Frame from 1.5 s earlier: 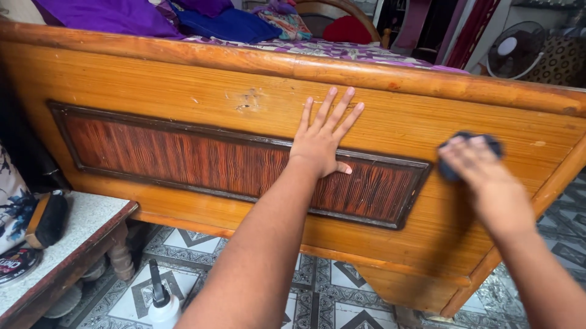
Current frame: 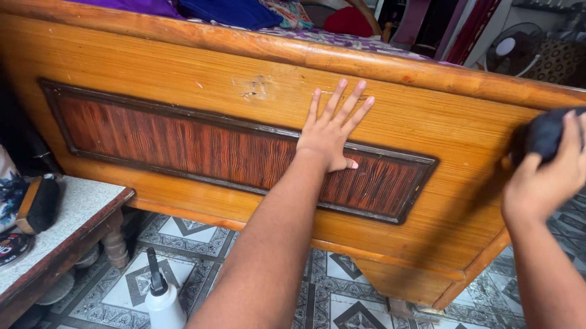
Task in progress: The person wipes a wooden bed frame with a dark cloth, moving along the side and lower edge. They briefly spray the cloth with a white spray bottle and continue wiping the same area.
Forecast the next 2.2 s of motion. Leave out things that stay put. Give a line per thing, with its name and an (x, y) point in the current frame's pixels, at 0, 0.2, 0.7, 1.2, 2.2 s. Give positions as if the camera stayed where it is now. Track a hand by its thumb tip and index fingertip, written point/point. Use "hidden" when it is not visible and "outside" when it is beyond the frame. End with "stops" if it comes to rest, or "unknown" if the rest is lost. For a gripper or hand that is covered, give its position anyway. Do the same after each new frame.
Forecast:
dark cloth: (552, 134) (512, 98) (478, 87) (323, 61) (292, 58)
left hand: (355, 169)/(372, 97) (354, 171)/(372, 97) (357, 159)/(361, 96) (293, 93)/(272, 33) (284, 90)/(260, 31)
right hand: (538, 156)/(554, 122) (491, 116)/(511, 74) (456, 111)/(455, 69) (314, 67)/(309, 44) (286, 59)/(295, 40)

